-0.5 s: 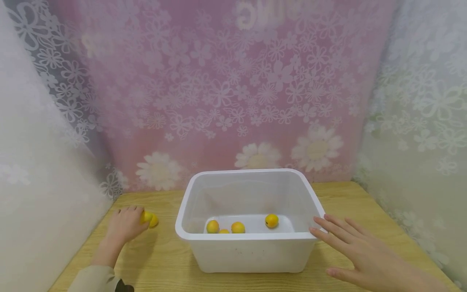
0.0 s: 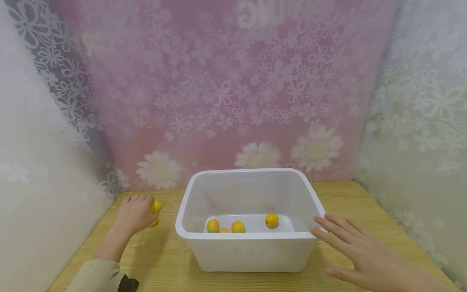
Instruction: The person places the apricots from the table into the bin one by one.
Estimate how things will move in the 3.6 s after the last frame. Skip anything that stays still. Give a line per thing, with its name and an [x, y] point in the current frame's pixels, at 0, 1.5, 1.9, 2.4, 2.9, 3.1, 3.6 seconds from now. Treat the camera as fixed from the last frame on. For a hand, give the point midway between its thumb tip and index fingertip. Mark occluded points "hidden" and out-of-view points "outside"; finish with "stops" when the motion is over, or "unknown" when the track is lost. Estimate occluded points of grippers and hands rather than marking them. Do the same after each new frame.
yellow apricot: [156, 206] [176, 182] [186, 178] [202, 180] [210, 219] stops
left hand: [160, 209] [180, 183] [191, 181] [206, 182] [196, 178] [185, 180] [164, 197]

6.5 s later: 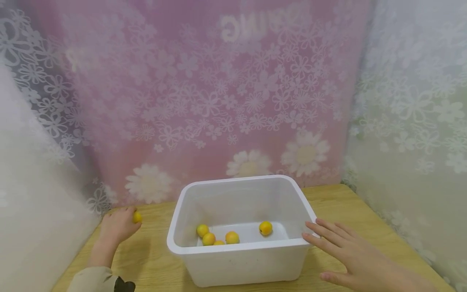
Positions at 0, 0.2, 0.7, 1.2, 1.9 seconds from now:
yellow apricot: [136, 217] [139, 213] [150, 204] [166, 195] [190, 195]
left hand: [144, 216] [147, 212] [158, 202] [174, 195] [196, 196]

